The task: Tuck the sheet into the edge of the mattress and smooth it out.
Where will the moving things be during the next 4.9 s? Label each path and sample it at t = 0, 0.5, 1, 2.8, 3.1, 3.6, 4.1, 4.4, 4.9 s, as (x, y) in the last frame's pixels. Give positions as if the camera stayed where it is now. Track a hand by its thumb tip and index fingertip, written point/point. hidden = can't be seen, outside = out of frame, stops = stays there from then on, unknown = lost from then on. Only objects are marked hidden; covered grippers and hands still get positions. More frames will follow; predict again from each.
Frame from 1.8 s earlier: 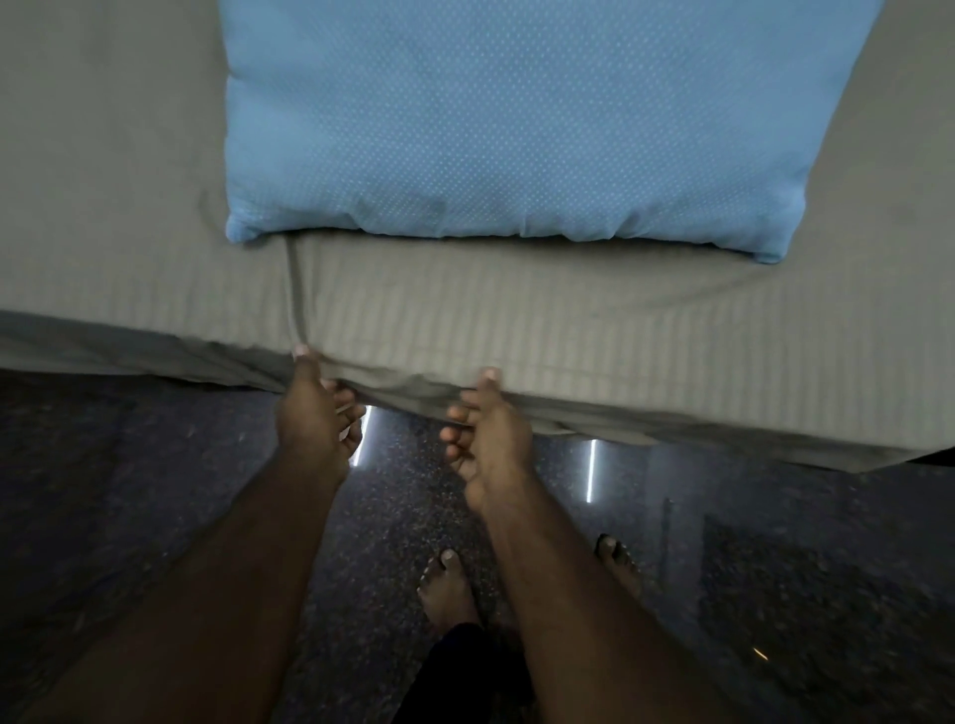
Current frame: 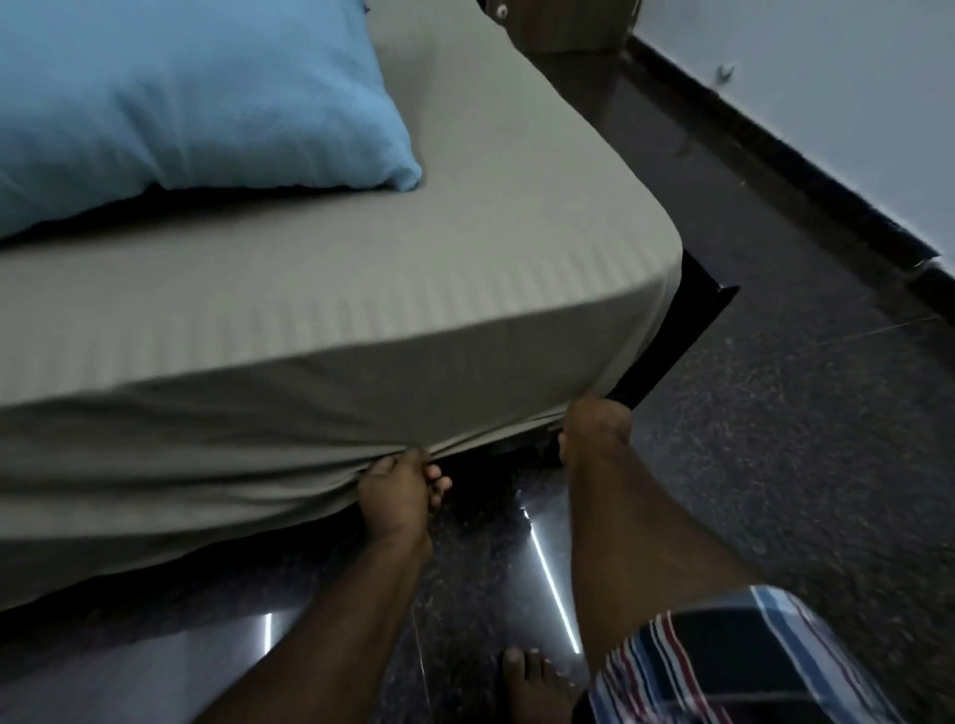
beige striped bed sheet: (373, 299) (313, 300) (313, 298) (258, 319) (223, 318) (116, 336) (36, 330) outside outside
left hand: (422, 460)/(431, 462) (394, 459)/(406, 448) (350, 450)/(395, 447) (270, 475)/(305, 475) (231, 496)/(264, 488) (90, 524)/(180, 505) (64, 476)/(158, 430) (26, 524)/(107, 506) outside/(18, 443)

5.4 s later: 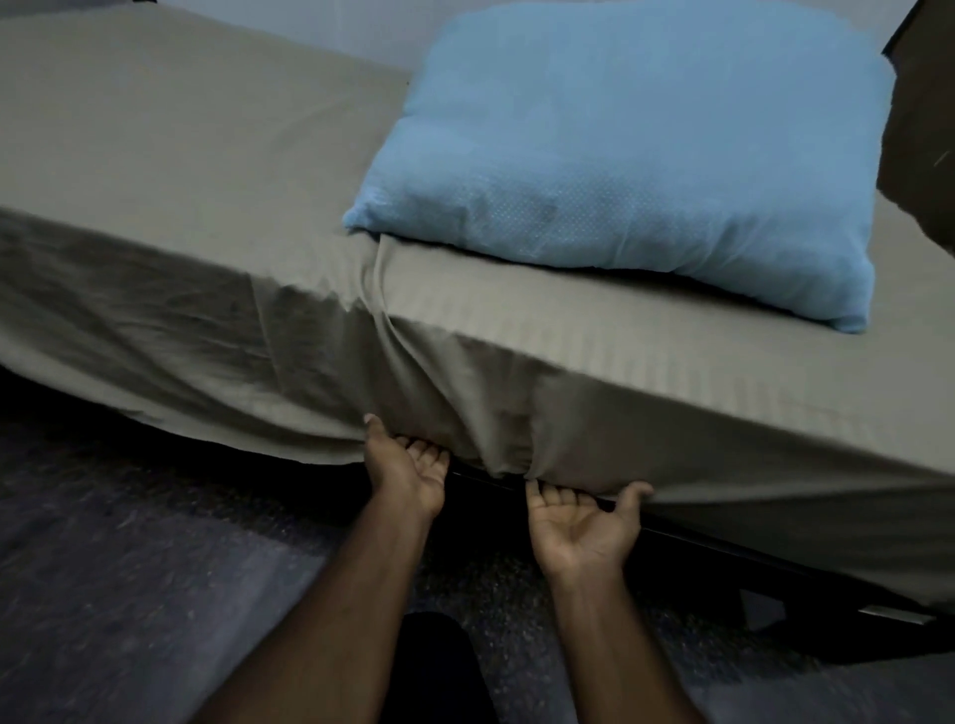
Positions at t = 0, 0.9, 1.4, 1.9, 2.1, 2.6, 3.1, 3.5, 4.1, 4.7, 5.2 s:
beige striped bed sheet: (418, 306) (323, 263) (305, 266) (278, 271) (281, 276) (273, 317) (299, 259) (304, 249) (306, 261) (305, 259) (315, 255)
left hand: (377, 409)/(419, 426) (325, 298)/(332, 323) (319, 390)/(323, 394) (262, 406)/(259, 405) (291, 397)/(314, 414) (315, 360)/(350, 363) (227, 377)/(246, 382) (212, 380)/(253, 402) (184, 329)/(264, 335) (147, 256)/(150, 285) (45, 228)/(72, 257)
right hand: (644, 467)/(567, 451) (458, 334)/(429, 364) (417, 378)/(406, 375) (397, 419)/(389, 411) (385, 434)/(376, 424) (401, 406)/(413, 398) (348, 390)/(350, 384) (328, 395)/(323, 390) (305, 394)/(312, 386) (227, 349)/(232, 350) (217, 296)/(208, 292)

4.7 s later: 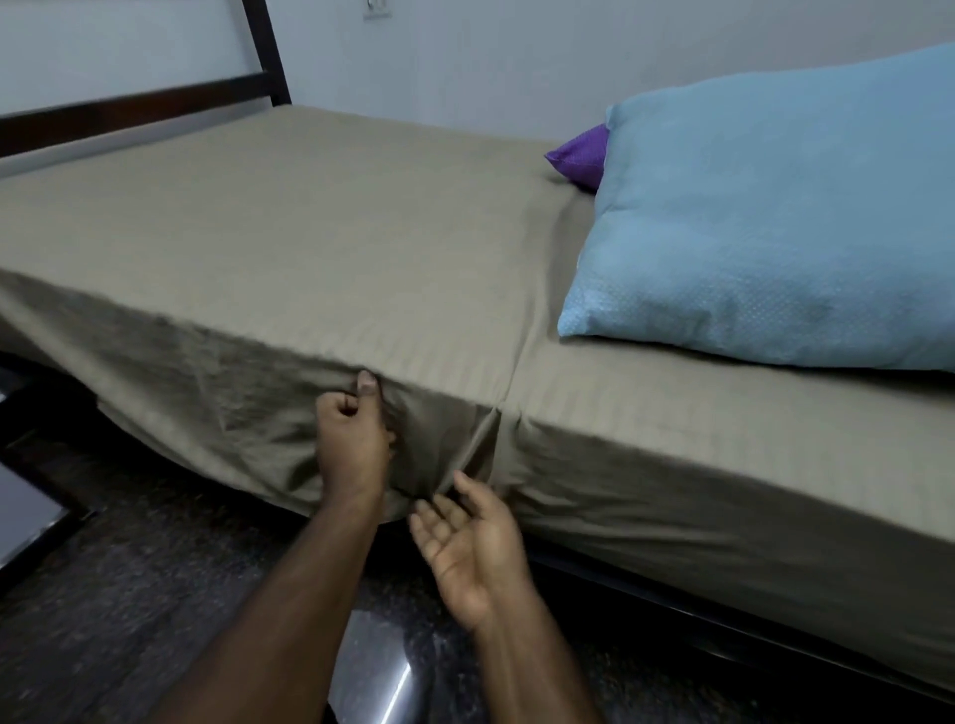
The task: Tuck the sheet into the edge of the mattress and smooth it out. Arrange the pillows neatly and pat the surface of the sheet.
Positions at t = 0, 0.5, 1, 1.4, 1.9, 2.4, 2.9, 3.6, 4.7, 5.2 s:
beige striped bed sheet: (425, 328) (434, 324) (436, 321) (478, 331) stops
light blue pillow: (791, 216) (791, 216) (791, 216) (791, 216) outside outside outside outside outside outside
purple dotted pillow: (582, 157) (582, 157) (582, 157) (582, 157) (582, 157) (582, 157) (582, 157) (717, 199) (643, 262) outside
left hand: (359, 375)/(362, 405) (276, 358)/(294, 382) (256, 340)/(263, 351) (635, 276)/(597, 258) outside outside/(938, 37) outside outside outside outside
right hand: (445, 476)/(445, 474) (458, 431)/(451, 429) (467, 419)/(459, 413) (681, 331)/(680, 338) outside outside outside outside outside unknown

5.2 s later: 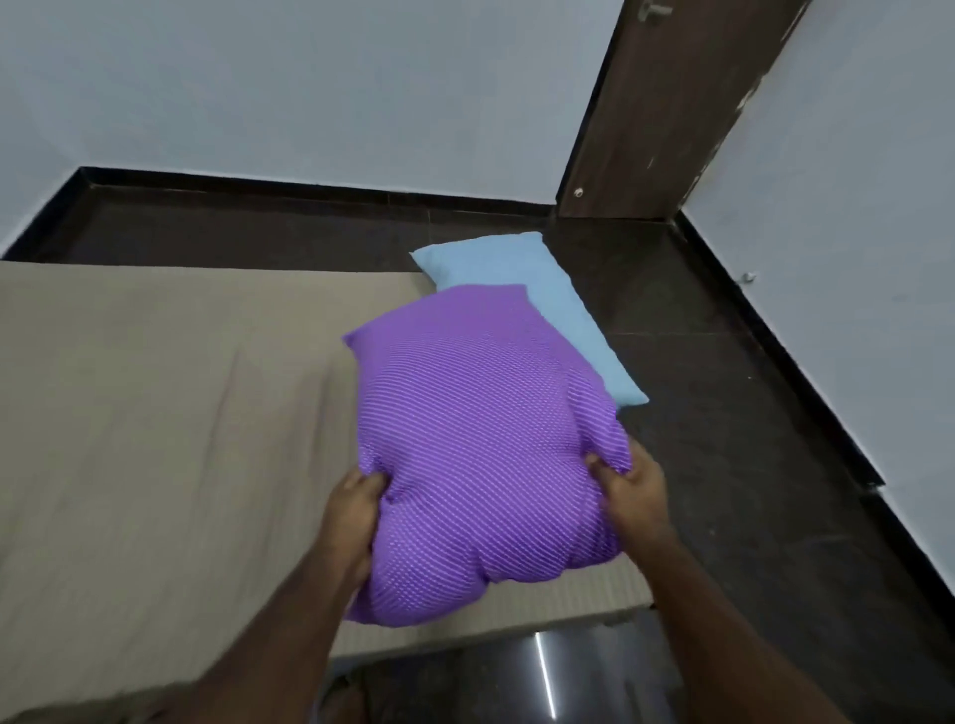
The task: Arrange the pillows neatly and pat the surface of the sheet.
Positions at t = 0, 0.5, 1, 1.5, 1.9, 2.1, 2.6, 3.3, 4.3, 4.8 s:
beige striped bed sheet: (224, 455) (224, 455) (224, 455) (224, 455) outside outside outside outside (65, 584) (34, 576)
purple dotted pillow: (480, 448) (578, 479) outside stops
left hand: (395, 477)/(409, 462) (496, 578)/(469, 521) outside/(222, 651) outside outside outside outside outside outside outside
right hand: (590, 455)/(586, 437) (599, 573)/(621, 519) (340, 676)/(371, 584) outside outside outside outside outside outside/(82, 716) unknown

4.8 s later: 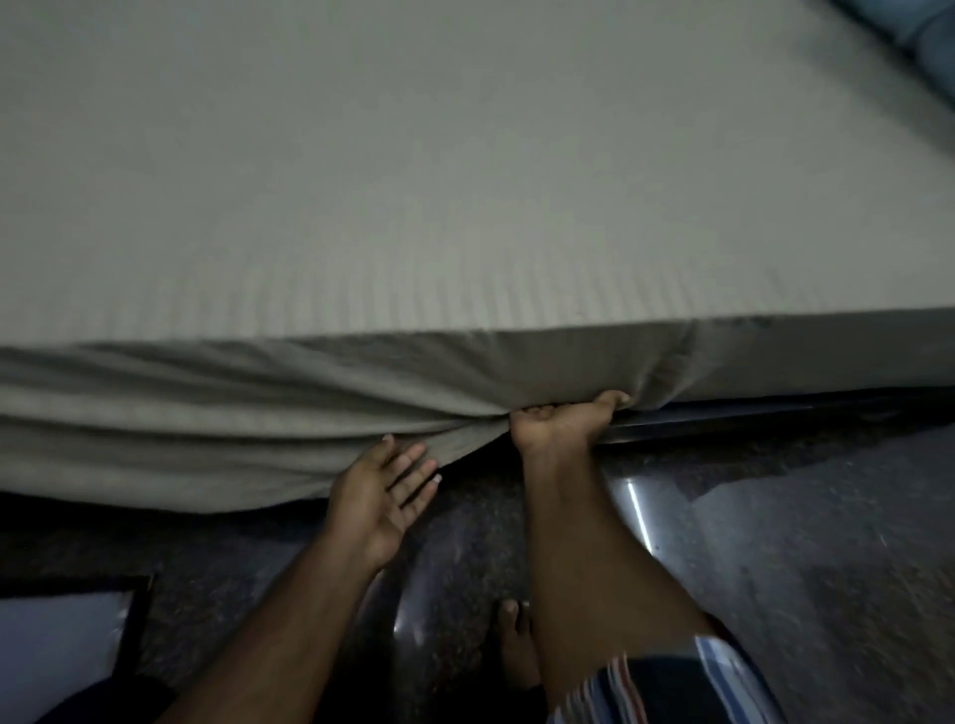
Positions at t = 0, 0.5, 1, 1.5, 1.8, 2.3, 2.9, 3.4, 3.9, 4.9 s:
beige striped bed sheet: (456, 218) (420, 196) (389, 205) (401, 206) (384, 206) (334, 202) (307, 200) (310, 217) (307, 215) (270, 202)
left hand: (396, 441)/(418, 442) (329, 409)/(395, 396) (300, 455)/(352, 456) (241, 415)/(318, 409) (248, 399)/(316, 385) (136, 416)/(244, 405) (57, 461)/(147, 448) (26, 423)/(124, 418) outside outside

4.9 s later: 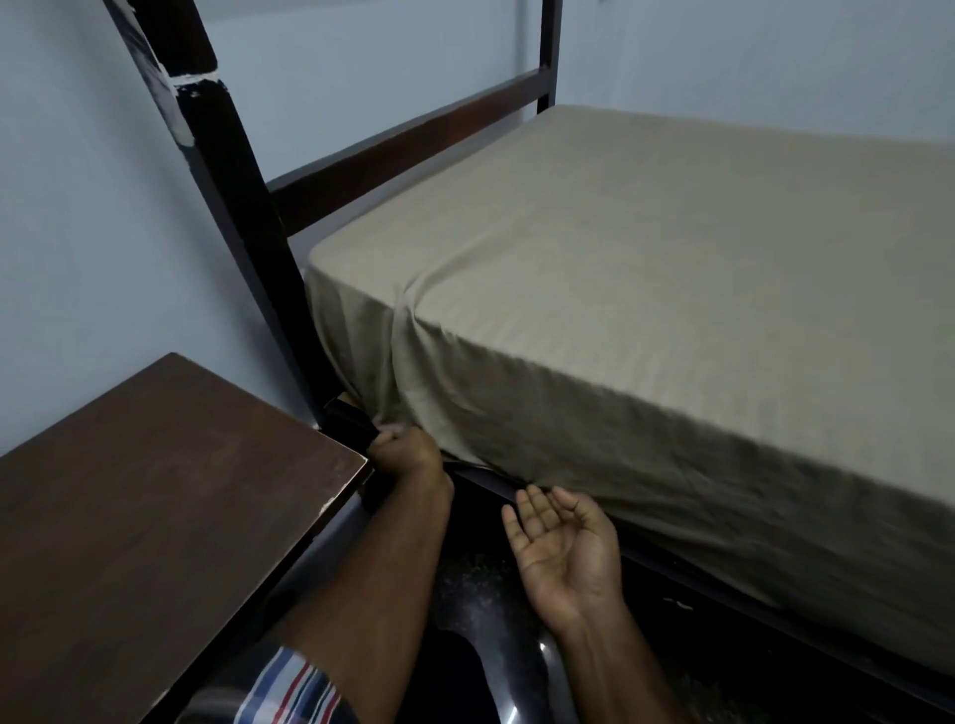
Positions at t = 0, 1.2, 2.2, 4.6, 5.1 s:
beige striped bed sheet: (679, 328) (576, 205) (493, 201) hidden hidden
left hand: (411, 434)/(414, 425) (340, 318)/(325, 314) (300, 331)/(306, 321) unknown
right hand: (546, 495)/(537, 482) (442, 237)/(430, 222) (379, 293)/(388, 262) unknown

